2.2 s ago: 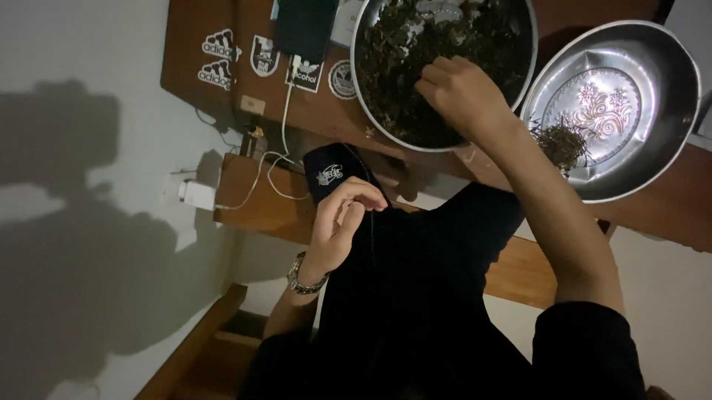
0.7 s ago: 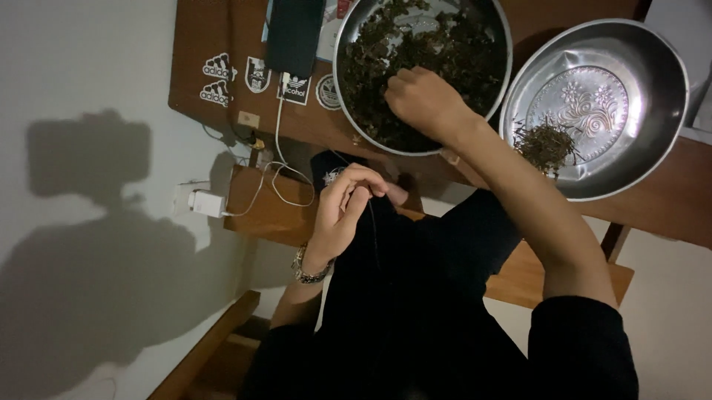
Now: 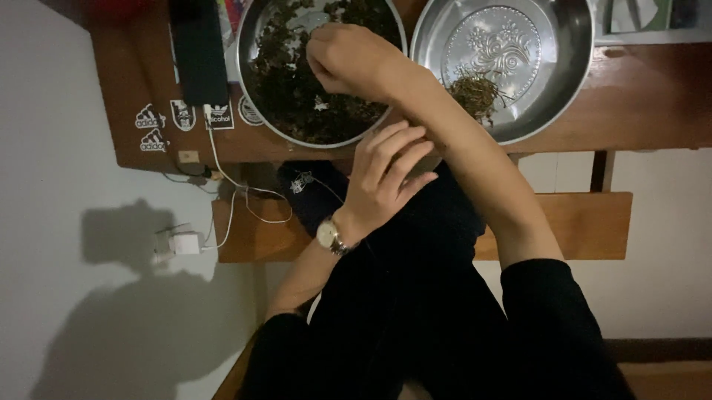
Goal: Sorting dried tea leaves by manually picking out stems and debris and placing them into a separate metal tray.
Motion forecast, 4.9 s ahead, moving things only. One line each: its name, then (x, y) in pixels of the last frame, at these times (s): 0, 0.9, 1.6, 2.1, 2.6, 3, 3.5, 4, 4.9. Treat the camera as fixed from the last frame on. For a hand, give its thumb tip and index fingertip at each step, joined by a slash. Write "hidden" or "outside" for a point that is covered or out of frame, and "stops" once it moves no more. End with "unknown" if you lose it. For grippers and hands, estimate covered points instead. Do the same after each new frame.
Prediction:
dried tea stem: hidden hidden hidden (379, 102) (392, 103) (409, 105) hidden hidden hidden
left hand: (433, 172)/(429, 142) (459, 149)/(464, 149) (469, 159)/(462, 148) (388, 125)/(390, 123) (390, 106)/(391, 109) (405, 110)/(405, 111) (290, 100)/(286, 96) (307, 86)/(317, 76) (300, 92)/(325, 65)
right hand: (319, 64)/(328, 70) (330, 72)/(338, 81) (339, 64)/(345, 74) (384, 88)/(382, 93) (393, 104)/(395, 102) (410, 107)/(412, 106) (495, 99)/(500, 100) (490, 99)/(496, 102) (470, 110)/(475, 110)

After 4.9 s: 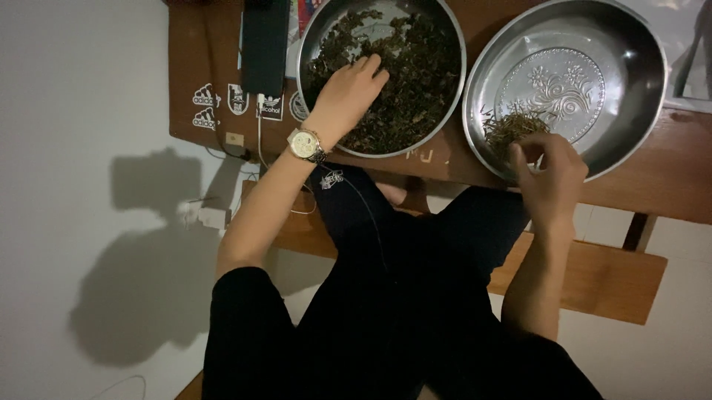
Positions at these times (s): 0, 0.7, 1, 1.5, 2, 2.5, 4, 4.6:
left hand: (351, 95)/(380, 74) (402, 145)/(408, 134) (407, 157)/(412, 158) (363, 112)/(357, 109) (347, 110)/(361, 109) (355, 105)/(365, 104) (432, 143)/(427, 143) (446, 146)/(443, 147)
right hand: (517, 145)/(523, 147) (418, 149)/(422, 143) (413, 155)/(415, 151) (489, 138)/(495, 136) (526, 130)/(531, 131) (516, 131)/(520, 134) (439, 133)/(433, 134) (448, 141)/(447, 142)

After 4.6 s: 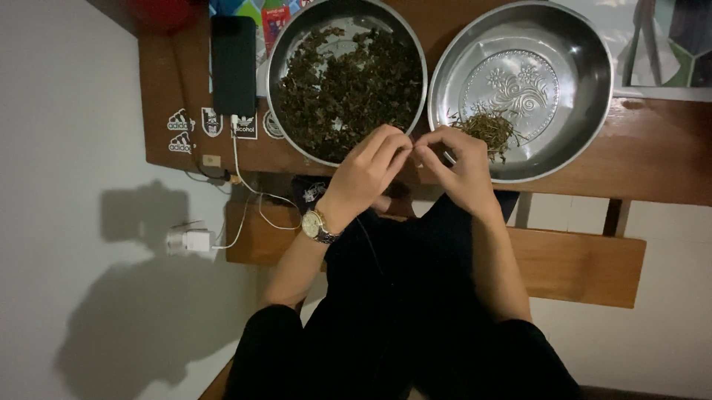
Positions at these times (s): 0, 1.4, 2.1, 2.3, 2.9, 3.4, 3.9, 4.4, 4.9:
left hand: (413, 149)/(410, 150) (321, 86)/(319, 88) (324, 85)/(325, 85) (324, 83)/(323, 90) (319, 85)/(326, 80) (312, 90)/(328, 85) (314, 89)/(331, 81) (324, 79)/(326, 82) (354, 102)/(357, 98)
right hand: (415, 143)/(415, 144) (495, 125)/(493, 123) (488, 124)/(486, 127) (485, 127)/(483, 126) (478, 126)/(477, 127) (472, 127)/(473, 127) (468, 130)/(471, 128) (462, 129)/(463, 128) (430, 132)/(433, 128)

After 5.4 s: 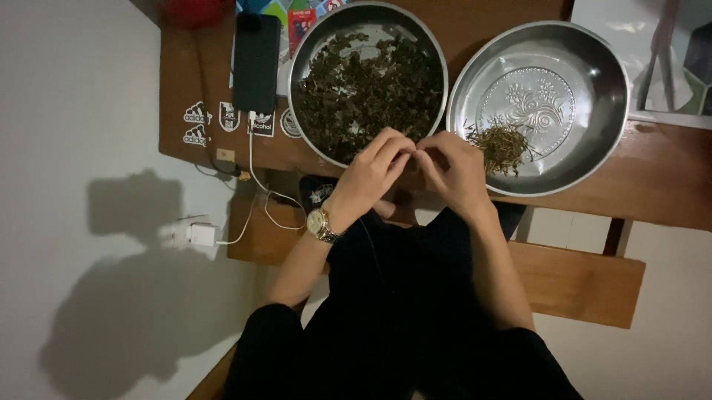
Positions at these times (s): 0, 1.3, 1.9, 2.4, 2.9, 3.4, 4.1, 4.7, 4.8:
dried tea stem: hidden hidden hidden hidden (417, 144) (418, 144) (436, 147) (397, 137) (388, 139)
left hand: (409, 152)/(414, 152) (340, 84)/(342, 91) (334, 86)/(344, 77) (339, 94)/(349, 94) (408, 146)/(408, 144) (410, 153)/(412, 149) (430, 149)/(432, 152) (386, 138)/(386, 142) (379, 138)/(379, 143)
right hand: (415, 151)/(415, 146) (504, 140)/(507, 139) (498, 142)/(502, 140) (485, 141)/(488, 140) (419, 145)/(421, 139) (420, 152)/(419, 141) (440, 145)/(438, 146) (411, 130)/(410, 130) (407, 126)/(409, 121)

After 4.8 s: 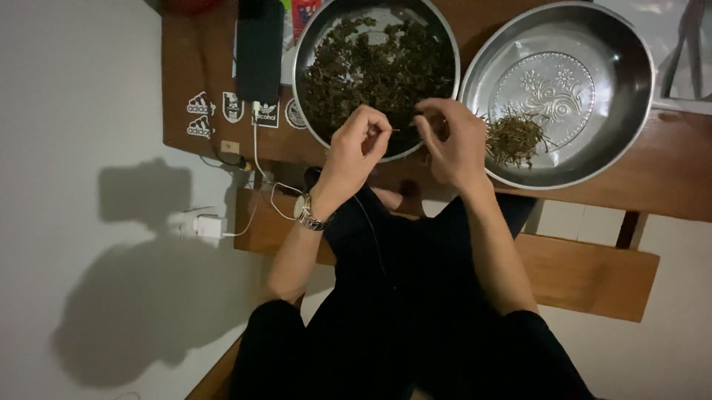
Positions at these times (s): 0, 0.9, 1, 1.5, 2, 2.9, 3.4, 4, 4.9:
left hand: (387, 129)/(386, 134) (366, 124)/(365, 126) (368, 116)/(366, 120) (365, 117)/(368, 125) (365, 118)/(373, 110) (387, 110)/(386, 106) (406, 106)/(400, 111) (410, 111)/(408, 111) (408, 118)/(420, 111)
right hand: (416, 116)/(418, 110) (481, 141)/(487, 139) (495, 139)/(503, 138) (522, 132)/(526, 138) (516, 131)/(519, 136) (510, 133)/(512, 136) (506, 134)/(510, 137) (495, 135)/(500, 136) (498, 137)/(503, 138)

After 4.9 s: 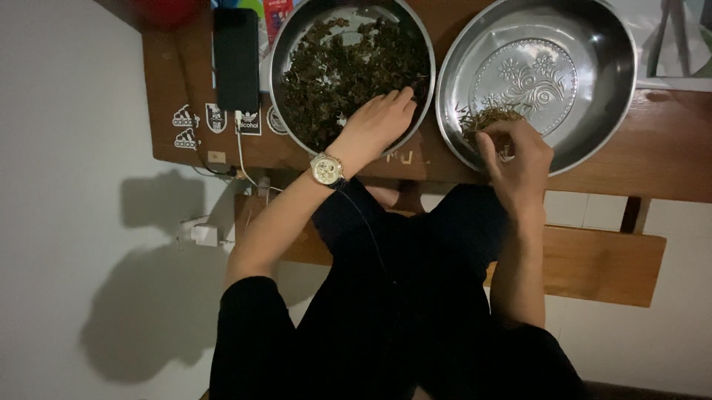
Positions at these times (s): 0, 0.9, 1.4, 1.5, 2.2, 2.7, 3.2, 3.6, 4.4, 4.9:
left hand: (391, 116)/(402, 108) (380, 127)/(403, 106) (389, 119)/(403, 99) (391, 120)/(404, 96) (414, 147)/(408, 152) (408, 117)/(408, 115) (370, 82)/(389, 59) (344, 91)/(370, 67) (353, 74)/(372, 61) (348, 77)/(372, 69)
right hand: (479, 130)/(484, 131) (478, 131)/(483, 131) (480, 131)/(484, 132) (476, 134)/(483, 132) (415, 143)/(419, 139) (477, 130)/(480, 129) (519, 121)/(516, 118) (510, 122)/(508, 120) (499, 125)/(502, 130) (497, 128)/(499, 131)

